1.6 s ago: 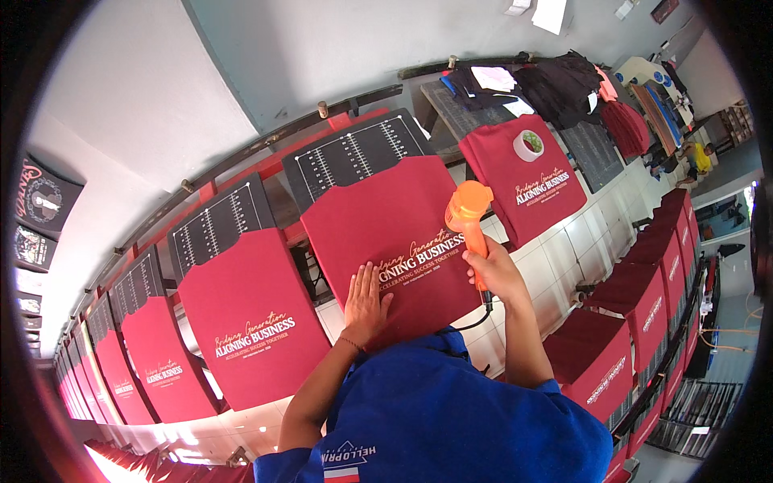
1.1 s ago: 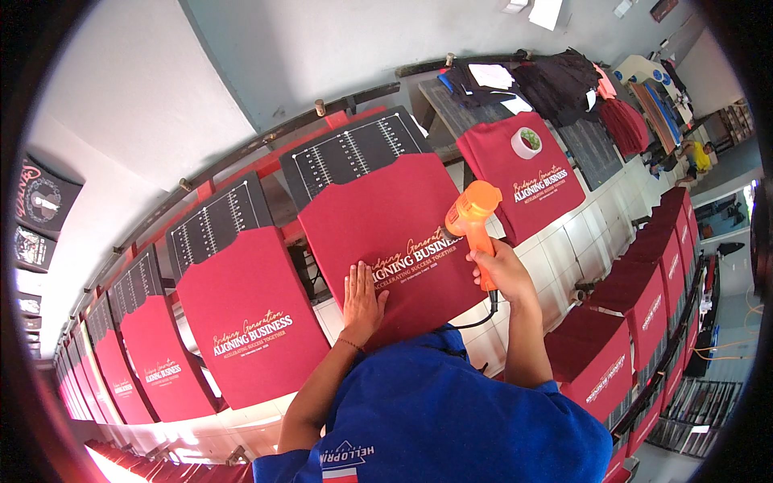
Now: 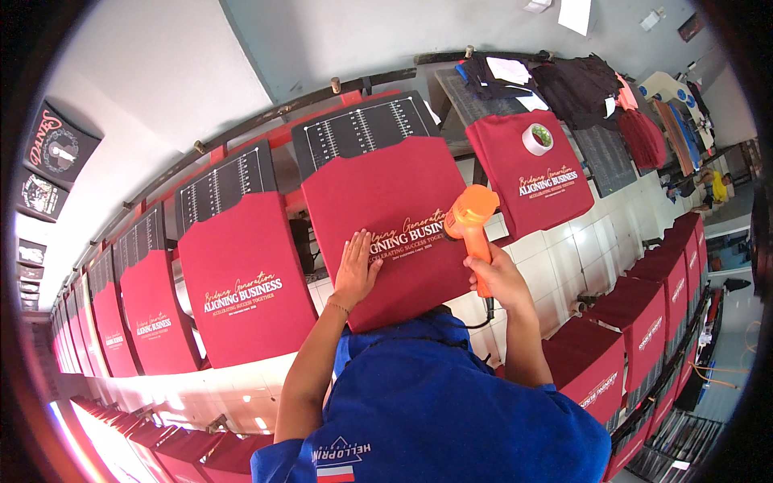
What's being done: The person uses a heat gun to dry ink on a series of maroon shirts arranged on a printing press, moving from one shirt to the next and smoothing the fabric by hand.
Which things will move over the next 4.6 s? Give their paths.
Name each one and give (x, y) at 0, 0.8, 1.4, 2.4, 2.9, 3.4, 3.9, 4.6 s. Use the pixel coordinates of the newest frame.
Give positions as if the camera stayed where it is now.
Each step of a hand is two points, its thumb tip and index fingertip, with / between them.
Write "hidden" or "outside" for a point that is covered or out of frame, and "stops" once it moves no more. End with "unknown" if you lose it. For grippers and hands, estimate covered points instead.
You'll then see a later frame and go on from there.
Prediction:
orange heat gun: (473, 222) (444, 229) (422, 231) (401, 232) (389, 238) (378, 242) (351, 252) (259, 274)
black power cord: (471, 326) (476, 328) (337, 358) (327, 399) (323, 405) (312, 409) (249, 397) (183, 407)
left hand: (380, 261)/(367, 234) (382, 281)/(362, 254) (346, 374)/(352, 381) (317, 438)/(318, 433) (316, 430)/(320, 428) (298, 429)/(305, 425) (233, 410)/(239, 405) (168, 370)/(176, 361)
right hand: (469, 259)/(468, 253) (453, 269)/(449, 261) (436, 273)/(432, 265) (420, 276)/(417, 269) (411, 279)/(411, 272) (400, 283)/(397, 276) (358, 298)/(364, 290) (259, 312)/(268, 302)

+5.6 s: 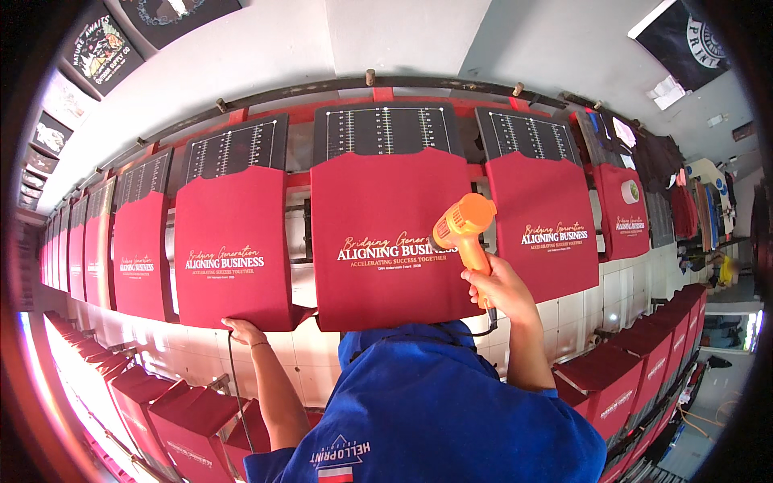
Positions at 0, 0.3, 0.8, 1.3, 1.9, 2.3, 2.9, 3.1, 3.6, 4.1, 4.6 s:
orange heat gun: (465, 229) (467, 219) (474, 231) (452, 231) (437, 229) (426, 229) (417, 226) (419, 221) (404, 227) (395, 237) (400, 228)
right hand: (466, 275)/(468, 270) (463, 261)/(464, 253) (463, 269)/(467, 265) (443, 274)/(447, 269) (434, 278)/(439, 270) (429, 278)/(431, 269) (417, 277)/(419, 268) (421, 269)/(424, 261) (410, 274)/(413, 268) (404, 283)/(407, 275) (402, 275)/(403, 266)

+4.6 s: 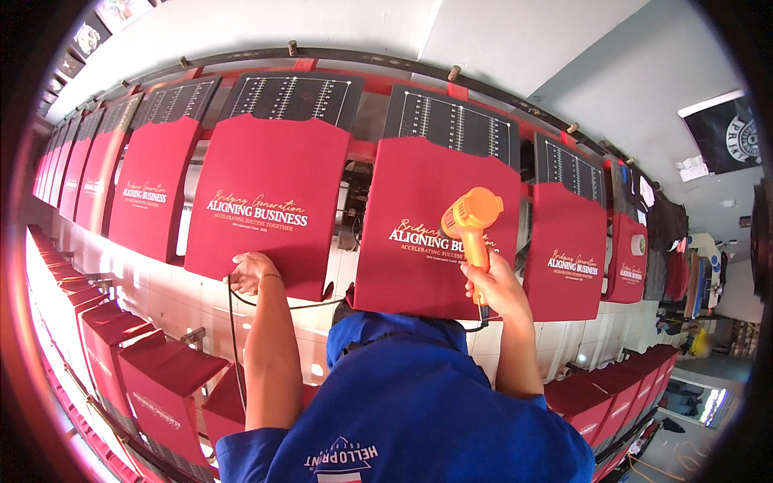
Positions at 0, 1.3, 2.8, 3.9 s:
orange heat gun: (472, 223) (444, 216) (424, 207) (435, 234)
right hand: (465, 268)/(465, 260) (451, 262)/(450, 253) (431, 252)/(432, 245) (442, 281)/(442, 273)

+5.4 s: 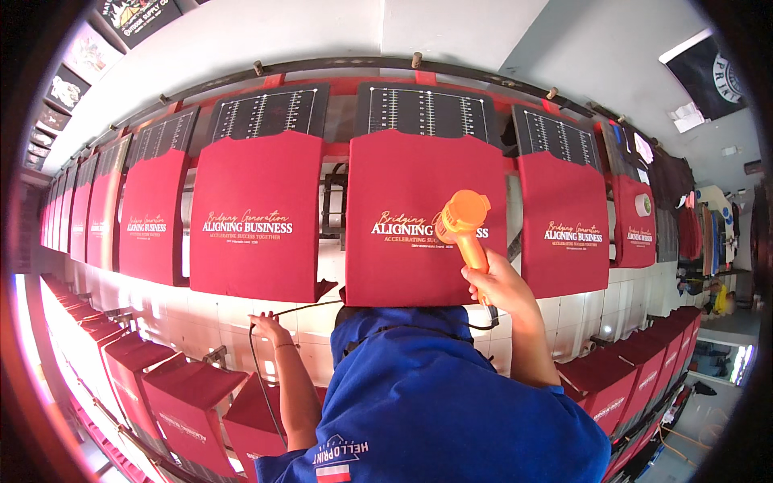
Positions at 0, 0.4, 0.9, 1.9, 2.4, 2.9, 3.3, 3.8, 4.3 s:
orange heat gun: (463, 226) (479, 226) (489, 230) (511, 240) (422, 222) (196, 197) (177, 203) stops
black power cord: (251, 338) (241, 332) (241, 325) (235, 326) (183, 331) (140, 316) (159, 309) (154, 305) (153, 305)
left hand: (248, 315)/(259, 313) (238, 298)/(247, 297) (238, 289)/(248, 290) (236, 285)/(246, 290) (180, 305)/(191, 305) (136, 289)/(142, 288) (153, 271)/(153, 282) (153, 265)/(152, 281) (152, 265)/(149, 281)
right hand: (466, 270)/(468, 263) (476, 271)/(477, 264) (482, 271)/(484, 265) (498, 276)/(500, 272) (421, 275)/(420, 247) (200, 246)/(209, 241) (181, 243)/(190, 242) stops

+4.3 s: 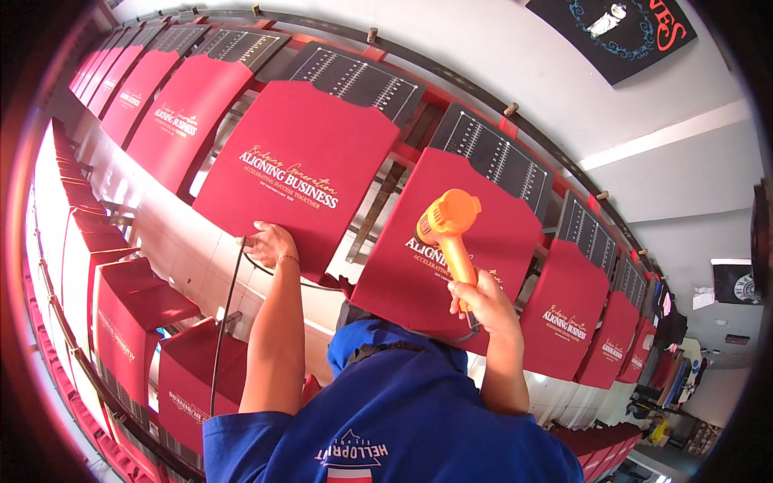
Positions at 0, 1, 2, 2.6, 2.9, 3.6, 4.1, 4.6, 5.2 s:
orange heat gun: (448, 225) (469, 232) (467, 243) (483, 245) (489, 248) (508, 253) (501, 257) (508, 262) (519, 271)
right hand: (450, 284)/(451, 279) (469, 288)/(468, 283) (467, 300)/(467, 296) (479, 300)/(479, 295) (479, 303)/(480, 301) (497, 300)/(496, 298) (490, 309)/(490, 307) (498, 313)/(498, 308) (505, 322)/(505, 314)

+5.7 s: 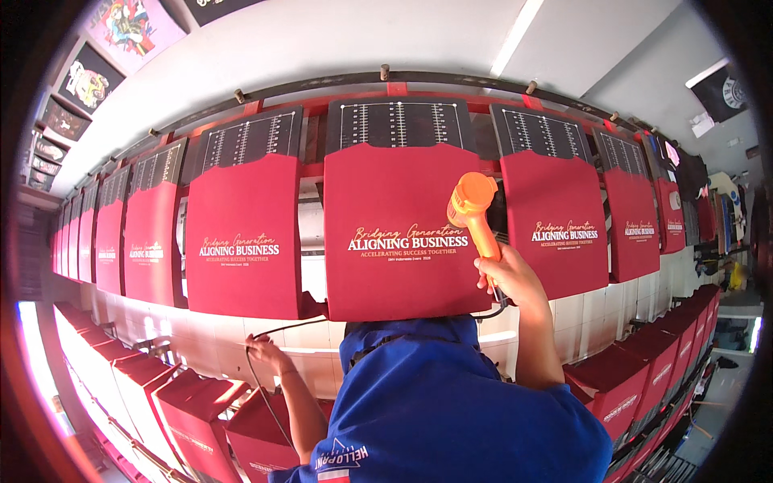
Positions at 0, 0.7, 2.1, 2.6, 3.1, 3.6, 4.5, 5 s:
orange heat gun: (472, 210) (474, 217) (479, 243) (475, 241) (474, 242) (452, 245) (436, 246) (425, 242)
black power cord: (249, 353) (294, 392) (293, 393) (309, 409) (295, 405) (274, 393) (267, 391) (272, 398)
left hand: (243, 341)/(254, 332) (126, 350)/(139, 306) (382, 259)/(371, 228) (363, 262)/(351, 237) (215, 303)/(205, 315) (218, 298)/(222, 311) stops
right hand: (477, 262)/(478, 258) (473, 270)/(474, 269) (479, 293)/(478, 292) (476, 293)/(475, 292) (469, 295)/(468, 292) (445, 298)/(445, 289) (431, 298)/(432, 291) (423, 297)/(424, 288)

